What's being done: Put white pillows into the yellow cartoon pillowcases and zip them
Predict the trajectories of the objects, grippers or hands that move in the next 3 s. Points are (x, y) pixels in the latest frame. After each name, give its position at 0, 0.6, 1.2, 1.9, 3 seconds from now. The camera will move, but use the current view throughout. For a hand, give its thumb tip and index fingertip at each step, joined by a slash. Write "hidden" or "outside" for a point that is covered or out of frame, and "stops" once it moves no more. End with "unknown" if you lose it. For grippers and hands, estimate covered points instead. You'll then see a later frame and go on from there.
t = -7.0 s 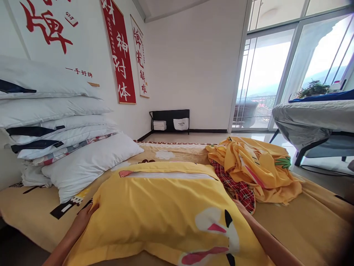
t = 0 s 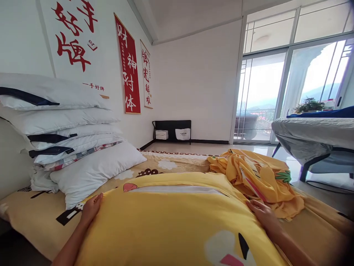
pillow in yellow cartoon pillowcase: (174, 222) (171, 229) (171, 235) (172, 225) (180, 226)
left hand: (101, 194)/(102, 201) (108, 192)/(110, 192) (154, 184)/(153, 180) (162, 179)/(159, 178) (164, 181)/(163, 181)

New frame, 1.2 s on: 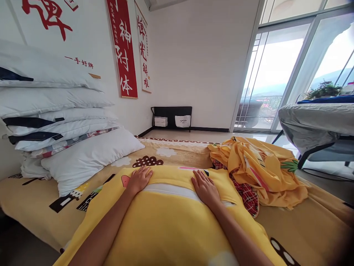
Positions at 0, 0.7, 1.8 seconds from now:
pillow in yellow cartoon pillowcase: (169, 222) (170, 213) (178, 214)
left hand: (151, 174)/(150, 169) (160, 168)/(157, 167) (162, 170)/(161, 169)
right hand: (193, 181)/(194, 173) (197, 171)/(199, 169) (207, 173)/(207, 170)

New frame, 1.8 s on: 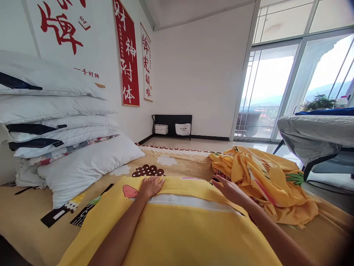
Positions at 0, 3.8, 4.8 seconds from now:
pillow in yellow cartoon pillowcase: (180, 229) (174, 221) (172, 223)
right hand: (211, 184)/(210, 180) (234, 194)/(236, 195) (259, 166)/(256, 160)

